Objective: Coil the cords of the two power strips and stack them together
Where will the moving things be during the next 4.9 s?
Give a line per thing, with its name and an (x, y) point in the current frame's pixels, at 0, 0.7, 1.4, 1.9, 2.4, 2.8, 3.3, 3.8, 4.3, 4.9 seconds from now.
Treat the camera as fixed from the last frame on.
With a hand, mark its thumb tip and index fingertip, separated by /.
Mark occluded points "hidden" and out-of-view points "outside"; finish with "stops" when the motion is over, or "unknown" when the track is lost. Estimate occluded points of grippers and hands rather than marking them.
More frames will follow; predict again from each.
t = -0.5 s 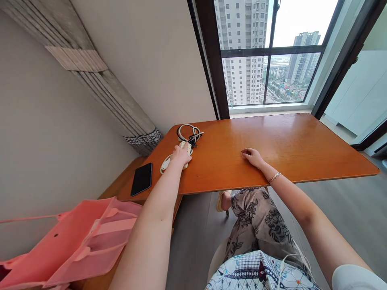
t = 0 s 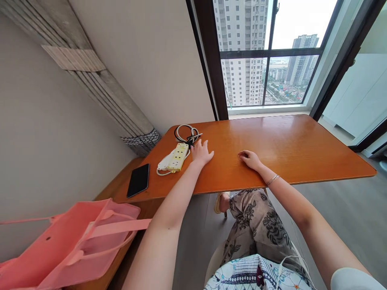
left hand: (213, 152)/(208, 141) (227, 152)/(227, 153) (226, 151)/(226, 154) (226, 152)/(226, 154) (226, 153)/(225, 150) (226, 154)/(225, 150) (225, 154)/(225, 150) (226, 154)/(226, 152) (226, 154)/(226, 153) (222, 151)/(222, 147)
right hand: (240, 157)/(238, 156) (256, 147)/(253, 147) (254, 152)/(251, 152) stops

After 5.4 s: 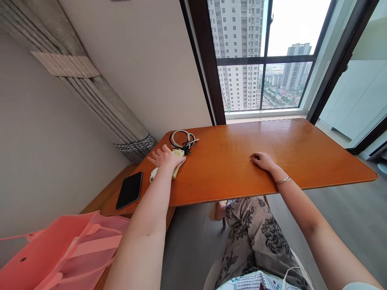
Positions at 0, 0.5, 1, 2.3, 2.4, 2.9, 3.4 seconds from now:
yellow power strip with black cord: (175, 164) (174, 162) (173, 159) (219, 158) (221, 159) (222, 162) (215, 167)
white power strip with light gray cord: (155, 172) (153, 173) hidden hidden hidden (208, 160) (213, 157)
left hand: (185, 157)/(165, 147) (182, 165)/(168, 157) (178, 166)/(170, 157) (221, 165)/(220, 151) (222, 166)/(222, 151) (229, 165)/(225, 146) (236, 156)/(239, 153)
right hand: (252, 159)/(250, 159) (252, 159)/(250, 159) (252, 159)/(250, 159) (251, 151)/(249, 151) (251, 154)/(249, 149) (251, 155)/(251, 146) (250, 158)/(249, 148)

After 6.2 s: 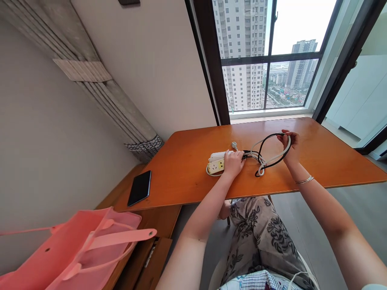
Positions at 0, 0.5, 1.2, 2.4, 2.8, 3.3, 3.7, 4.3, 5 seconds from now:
yellow power strip with black cord: (218, 165) (205, 164) (205, 165) (211, 164) (208, 163) (212, 164) (213, 163) (217, 163) (217, 163)
white power strip with light gray cord: (218, 155) (206, 152) (206, 153) (208, 155) (206, 156) (206, 157) (209, 156) (214, 152) (216, 150)
left hand: (243, 159)/(245, 153) (227, 155)/(228, 156) (229, 159)/(231, 154) (251, 170)/(255, 161) (229, 161)/(230, 154) (226, 166)/(224, 156) (219, 159)/(219, 150) (218, 153)/(217, 150) (221, 151)/(220, 145)
right hand: (285, 134)/(287, 134) (316, 135)/(317, 137) (320, 146)/(319, 152) (276, 168)/(272, 163) (276, 165)/(273, 163) (273, 167)/(274, 170) (272, 173)/(275, 157) (274, 171)/(275, 161) (272, 145)/(274, 149)

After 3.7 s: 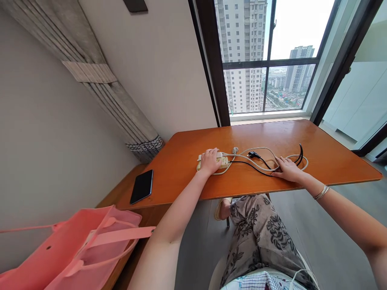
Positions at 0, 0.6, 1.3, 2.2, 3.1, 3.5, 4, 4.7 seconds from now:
yellow power strip with black cord: (214, 163) (218, 163) (218, 163) (214, 163) (215, 164) (212, 164) (212, 158) (197, 165)
white power strip with light gray cord: (210, 156) (215, 152) (218, 150) (217, 151) (218, 157) stops
left hand: (220, 159)/(219, 151) (219, 153)/(218, 150) (221, 151)/(221, 145) (276, 179)/(265, 181) (257, 166)/(259, 173) (232, 168)/(239, 163) (209, 136)/(212, 140) (174, 129)/(174, 137)
right hand: (271, 173)/(274, 158) (274, 171)/(274, 161) (271, 145)/(273, 150) (271, 141)/(271, 141) (271, 170)/(262, 165) (276, 173)/(272, 171) (298, 170)/(294, 168) (350, 180)/(344, 173)

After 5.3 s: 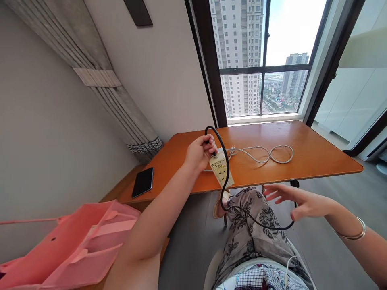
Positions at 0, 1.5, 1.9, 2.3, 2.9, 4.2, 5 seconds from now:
yellow power strip with black cord: (221, 168) (236, 168) (240, 173) (239, 176) (237, 175) (236, 167) (242, 174)
left hand: (213, 135)/(209, 142) (231, 123)/(230, 140) (245, 130)/(244, 142) (246, 134)/(244, 154) (239, 138)/(231, 151) (229, 135)/(223, 149) (247, 140)/(252, 150)
right hand: (294, 220)/(265, 188) (253, 167)/(247, 162) (249, 158)/(241, 155) (245, 142)/(244, 137) (251, 151)/(248, 151) (265, 172)/(259, 166) (244, 156)/(241, 152)

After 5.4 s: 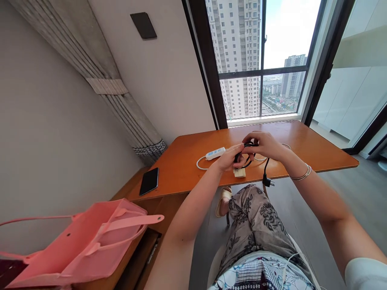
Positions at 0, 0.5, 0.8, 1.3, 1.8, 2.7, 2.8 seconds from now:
left hand: (247, 143)/(248, 157) (241, 140)/(237, 153) (235, 135)/(232, 150) (230, 133)/(231, 144) (250, 146)/(247, 153) (234, 135)/(236, 146) (229, 131)/(231, 143)
right hand: (242, 149)/(243, 144) (246, 146)/(248, 151) (247, 147)/(242, 150) (252, 182)/(249, 162) (247, 165)/(241, 165) (255, 151)/(251, 140) (248, 170)/(247, 152)

